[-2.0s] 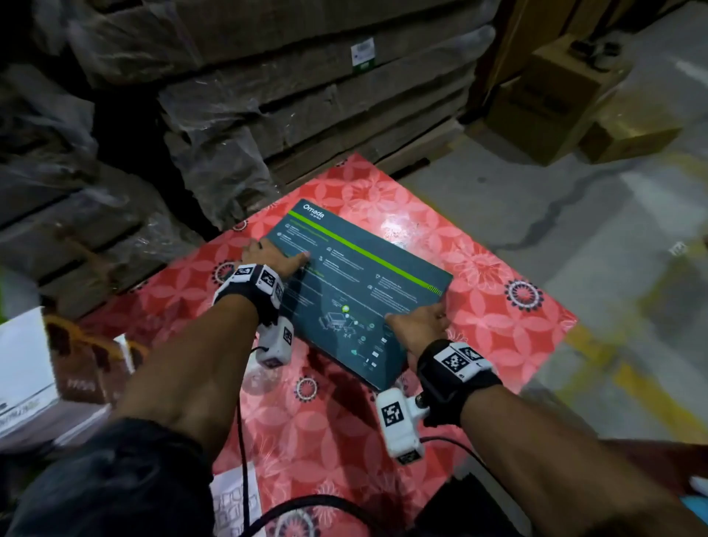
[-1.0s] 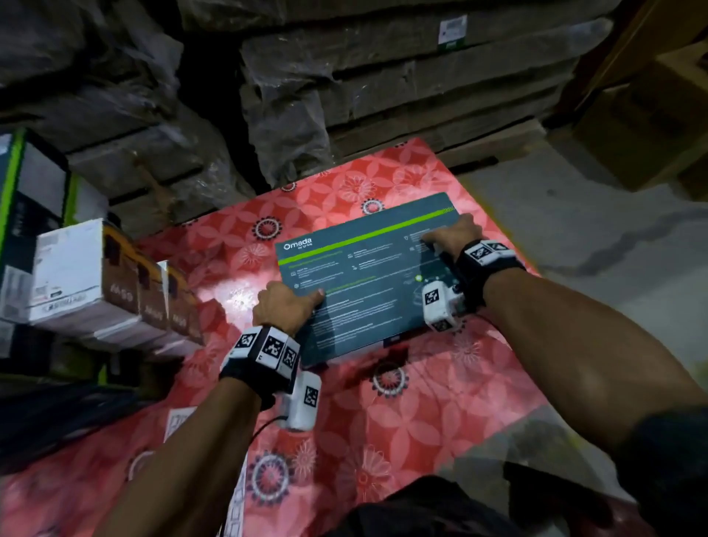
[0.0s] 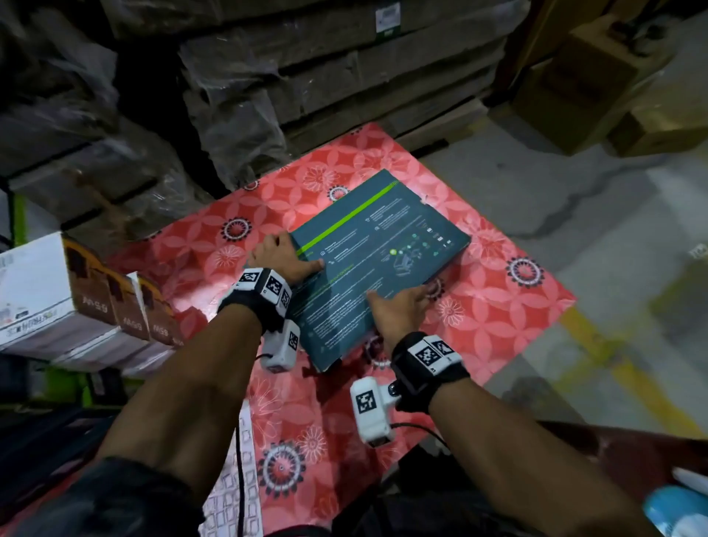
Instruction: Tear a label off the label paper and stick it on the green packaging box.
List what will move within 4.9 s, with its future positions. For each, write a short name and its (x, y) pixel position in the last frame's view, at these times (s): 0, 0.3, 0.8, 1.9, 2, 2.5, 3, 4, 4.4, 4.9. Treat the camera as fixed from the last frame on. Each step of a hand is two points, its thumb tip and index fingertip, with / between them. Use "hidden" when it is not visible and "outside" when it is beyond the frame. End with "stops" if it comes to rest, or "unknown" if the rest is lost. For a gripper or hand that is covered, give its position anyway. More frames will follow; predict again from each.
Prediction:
green Omada box with printed text panel: (371, 260) (354, 261) (312, 246) (322, 238) (322, 238) (322, 238) (322, 238) (322, 238) (315, 240) (315, 237)
white label sheet: (234, 487) (234, 487) (234, 487) (234, 487) (234, 487) (198, 513) (200, 510) (212, 511) (191, 456) (191, 456)
small white sticker label: hidden hidden hidden hidden hidden hidden (197, 426) (225, 357) hidden hidden
left hand: (325, 259)/(283, 238) (316, 276)/(279, 273) (313, 292)/(277, 264) (280, 358)/(270, 342) (253, 382)/(246, 370) (180, 469)/(180, 438) (194, 462)/(182, 433) (190, 437)/(203, 400) (286, 355)/(282, 314) (314, 331)/(306, 304)
right hand: (372, 293)/(431, 290) (375, 281)/(422, 260) (345, 260)/(353, 230) (310, 327)/(302, 318) (284, 349)/(274, 347) (240, 409)/(232, 414) (201, 425)/(198, 420) (228, 359)/(237, 370) (357, 295)/(368, 288) (370, 281)/(379, 276)

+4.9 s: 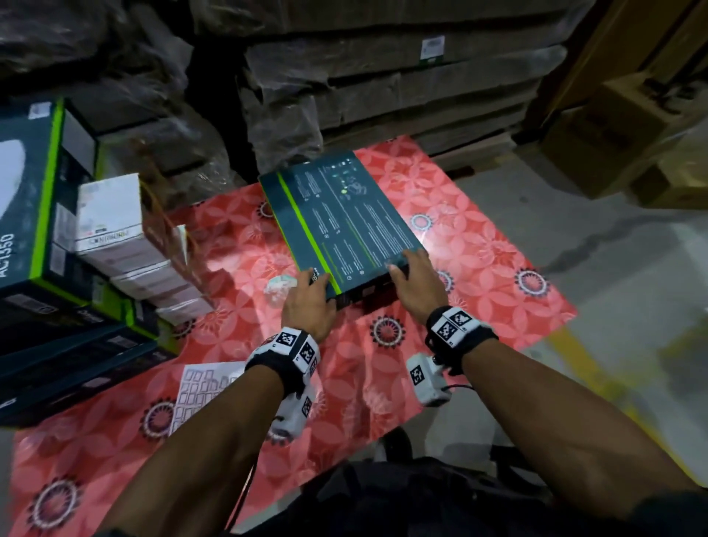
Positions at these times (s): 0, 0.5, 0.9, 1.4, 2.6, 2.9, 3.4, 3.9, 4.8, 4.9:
left hand: (330, 301)/(326, 278) (352, 299)/(351, 270) (350, 299)/(351, 269) (349, 300)/(350, 272) (328, 298)/(342, 278) (330, 304)/(337, 282) (325, 297)/(337, 280) (332, 309)/(343, 288) stops
right hand: (387, 264)/(395, 263) (387, 269)/(389, 264) (383, 275)/(388, 272) (381, 290)/(385, 278) (387, 255)/(388, 240) (361, 279)/(382, 237) (358, 281)/(382, 236) (364, 278)/(384, 240) (361, 289)/(384, 241) (361, 289)/(384, 240)

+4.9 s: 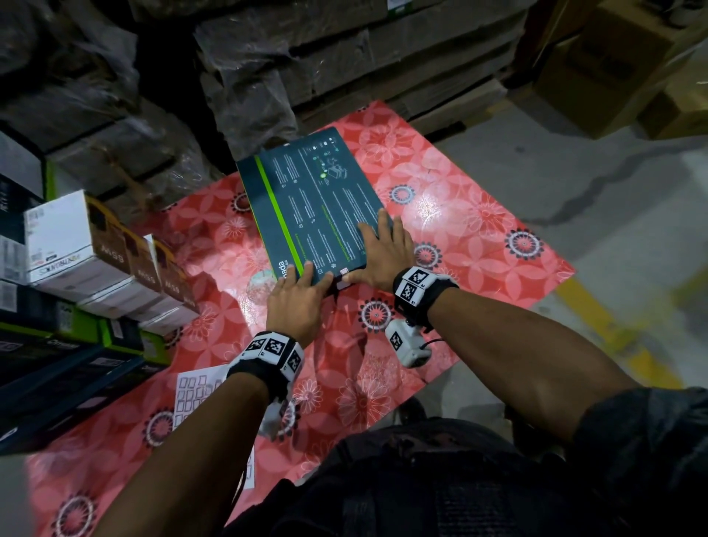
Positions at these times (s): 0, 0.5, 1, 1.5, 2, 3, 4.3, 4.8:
left hand: (315, 301)/(328, 273) (319, 300)/(328, 273) (308, 273)/(305, 271) (310, 274)/(296, 268) (310, 275)/(297, 269) (308, 274)/(292, 260) (307, 273)/(292, 259) (308, 274)/(296, 264)

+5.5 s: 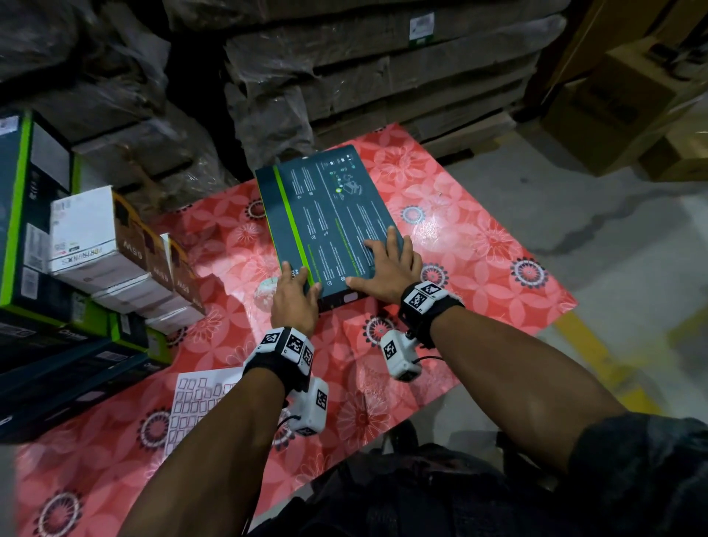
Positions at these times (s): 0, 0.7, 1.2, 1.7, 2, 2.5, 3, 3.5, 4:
green Omada box with printed text panel: (329, 224) (340, 257) (343, 261) (341, 260) (354, 227) (397, 198) (392, 188) (393, 184) (411, 164)
small white sticker label: (357, 306) (361, 329) hidden hidden hidden hidden hidden hidden hidden
left hand: (317, 284)/(304, 271) (307, 306)/(294, 294) (305, 273)/(290, 281) (325, 267)/(305, 273) (341, 234)/(318, 244) (389, 198)/(356, 201) (383, 185)/(352, 169) (382, 187)/(359, 172) (315, 199)/(306, 194)
right hand: (346, 281)/(364, 243) (369, 298)/(397, 258) (361, 257)/(405, 253) (360, 263)/(407, 243) (380, 228)/(423, 208) (417, 185)/(443, 170) (415, 170)/(438, 154) (415, 165)/(446, 147) (349, 194)/(348, 177)

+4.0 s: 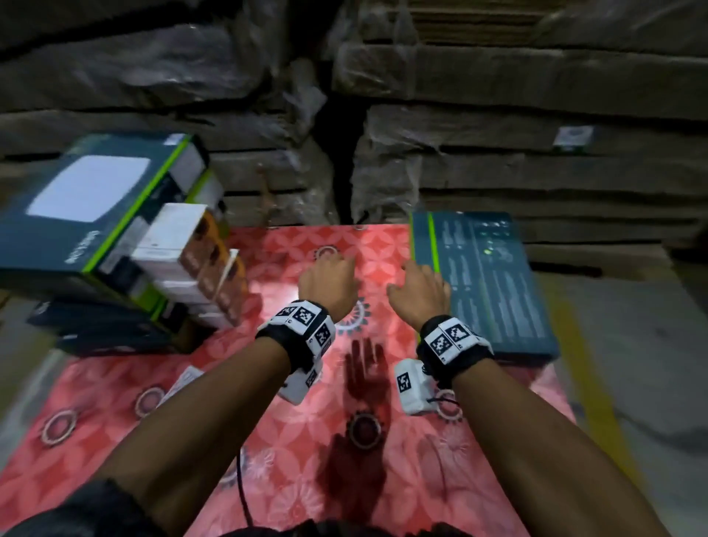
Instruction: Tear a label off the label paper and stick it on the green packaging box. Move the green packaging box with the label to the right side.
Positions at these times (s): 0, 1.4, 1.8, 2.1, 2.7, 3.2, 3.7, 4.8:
green Wi-Fi 5 access point box: (94, 210) (84, 204) (90, 194) (39, 147) (43, 108) (204, 152) (339, 281) (434, 369)
left hand: (356, 278)/(353, 268) (48, 194)/(55, 201) unknown

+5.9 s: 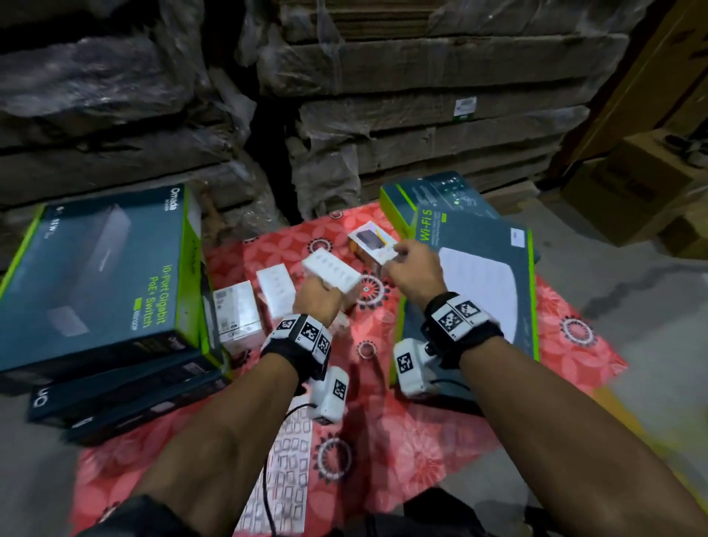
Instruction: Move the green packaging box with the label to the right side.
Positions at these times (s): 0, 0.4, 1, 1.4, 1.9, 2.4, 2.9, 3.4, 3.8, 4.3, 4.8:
green Wi-Fi 5 access point box: (473, 299) (473, 299) (473, 299) (473, 299) (473, 299) (473, 299) (473, 299) (464, 296) (460, 297) (453, 298) (448, 295)
small white and brown charger box: (374, 244) (377, 243) (377, 243) (377, 243) (387, 237) (316, 284) (271, 296) (271, 294) (291, 295) (285, 304) (285, 304)
small white and brown charger box: (332, 273) (322, 281) (303, 263) (289, 259) (263, 251) stops
small white and brown charger box: (277, 291) (274, 284) (247, 233) (221, 241) (222, 257) stops
left hand: (335, 291)/(326, 290) (301, 293)/(270, 283) (268, 239)/(245, 236) (238, 255)/(224, 246) (258, 261)/(256, 252) (260, 295)/(259, 280) (310, 323)/(312, 298) (303, 320)/(301, 307) (296, 313)/(281, 292) (358, 290)/(354, 288) (421, 298)/(407, 293)
right hand: (389, 263)/(391, 253) (329, 286)/(342, 262) (302, 262)/(317, 238) (279, 259)/(295, 239) (330, 236)/(346, 210) (311, 295)/(329, 264) (336, 266)/(339, 252) (486, 305)/(500, 286) (500, 310)/(527, 297) (498, 299)/(533, 290) (487, 289)/(509, 297)

